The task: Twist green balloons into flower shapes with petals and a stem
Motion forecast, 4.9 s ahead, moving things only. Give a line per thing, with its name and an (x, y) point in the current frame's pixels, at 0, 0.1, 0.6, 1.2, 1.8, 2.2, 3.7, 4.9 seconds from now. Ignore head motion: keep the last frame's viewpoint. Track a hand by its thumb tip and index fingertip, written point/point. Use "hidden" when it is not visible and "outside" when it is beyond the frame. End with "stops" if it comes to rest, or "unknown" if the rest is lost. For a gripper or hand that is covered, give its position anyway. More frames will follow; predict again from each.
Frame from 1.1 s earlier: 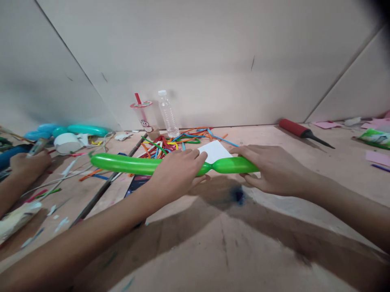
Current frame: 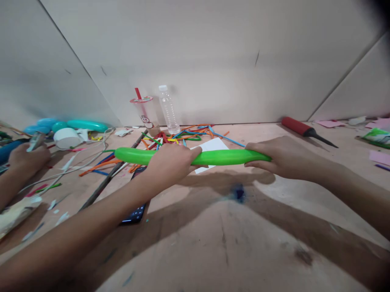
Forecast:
long green inflated balloon: (198, 158) (198, 159) (190, 155) (178, 158) (162, 180) (175, 181) (238, 209) (216, 213)
left hand: (205, 165)/(193, 156) (205, 168)/(193, 159) (192, 158)/(195, 147) (203, 166)/(201, 150) (215, 184)/(216, 175) (216, 186)/(217, 184) (258, 224)/(249, 220) (242, 177)/(237, 164)
right hand: (245, 163)/(248, 159) (244, 167)/(246, 160) (242, 162)/(244, 157) (237, 171)/(241, 160) (231, 187)/(228, 178) (231, 188)/(229, 191) (255, 173)/(236, 162) (239, 164)/(237, 167)

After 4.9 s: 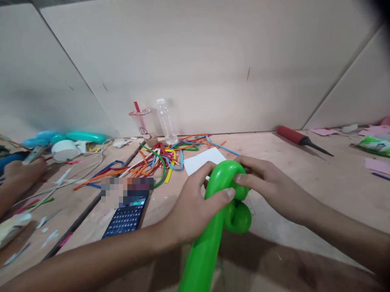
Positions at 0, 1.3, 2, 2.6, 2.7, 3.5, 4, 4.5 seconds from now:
long green inflated balloon: (210, 231) (197, 237) (192, 231) (201, 235) (203, 243) (198, 256) (164, 284) (168, 251)
left hand: (236, 191)/(231, 177) (239, 207)/(232, 204) (237, 194)/(229, 166) (227, 184)/(230, 184) (237, 189)/(236, 185) (242, 218)/(237, 212) (218, 212)/(220, 208) (217, 202)/(219, 197)
right hand: (233, 177)/(231, 180) (235, 187)/(216, 179) (244, 178)/(231, 176) (246, 173)/(234, 171) (245, 176)/(232, 174) (235, 192)/(218, 193) (238, 210)/(245, 216) (232, 204)/(218, 184)

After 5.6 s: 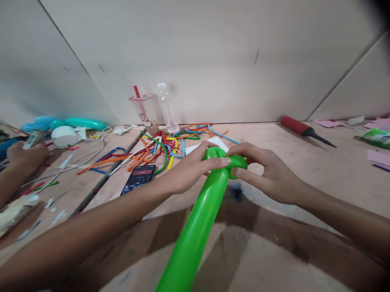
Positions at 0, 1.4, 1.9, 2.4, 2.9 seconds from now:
long green inflated balloon: (200, 221) (204, 209) (202, 209) (218, 131) (223, 171)
left hand: (229, 162)/(224, 153) (225, 157)/(217, 149) (211, 131)/(195, 126) (173, 125)/(150, 102) (210, 176)/(214, 168)
right hand: (233, 170)/(228, 161) (232, 166)/(228, 155) (209, 199)/(202, 188) (261, 146)/(250, 142) (224, 182)/(227, 170)

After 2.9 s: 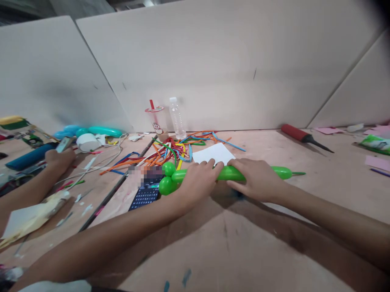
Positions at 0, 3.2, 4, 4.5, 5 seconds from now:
long green inflated balloon: (227, 173) (216, 212) (207, 212) (196, 215) (194, 210)
left hand: (215, 177)/(219, 170) (226, 177)/(237, 178) (244, 187)/(247, 179) (243, 201)/(237, 172) (240, 207)/(242, 191)
right hand: (228, 182)/(231, 172) (234, 184)/(219, 172) (236, 186)/(220, 177) (240, 198)/(221, 187) unknown

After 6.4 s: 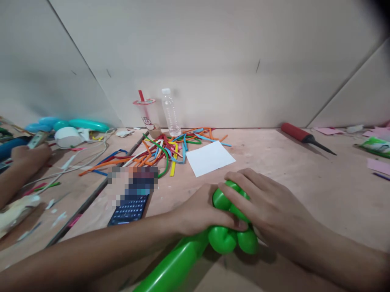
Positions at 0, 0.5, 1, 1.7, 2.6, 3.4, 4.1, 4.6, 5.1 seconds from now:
long green inflated balloon: (192, 247) (181, 253) (170, 244) (166, 243) (138, 260) (169, 228) (114, 272) (180, 225) (196, 228)
left hand: (249, 231)/(246, 214) (248, 265)/(246, 245) (246, 243)/(234, 230) (236, 213)/(227, 208) (219, 195)/(222, 184) (234, 232)/(233, 225) (223, 207)/(221, 192) (228, 163)/(223, 160) (210, 153)/(223, 160)
right hand: (238, 202)/(222, 191) (245, 217)/(236, 218) (250, 217)/(249, 223) (251, 200)/(236, 198) (233, 184)/(230, 177) (243, 201)/(224, 200) (229, 178)/(248, 201) (237, 176)/(241, 173) (215, 197)/(204, 178)

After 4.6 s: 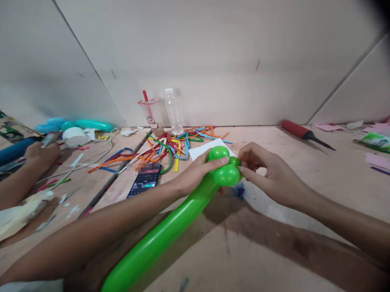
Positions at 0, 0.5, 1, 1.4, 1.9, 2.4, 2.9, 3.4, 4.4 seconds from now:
long green inflated balloon: (186, 215) (201, 217) (219, 187) (232, 164) (222, 174) (222, 171) (226, 172) (226, 168) (215, 183)
left hand: (230, 157)/(225, 156) (213, 148)/(225, 155) (220, 205)/(218, 170) (235, 200)/(229, 175) (231, 221)/(223, 192) (227, 213)/(226, 191) (236, 221)/(215, 193) (233, 212)/(221, 194) (234, 227)/(224, 178)
right hand: (239, 170)/(242, 167) (219, 188)/(208, 172) unknown

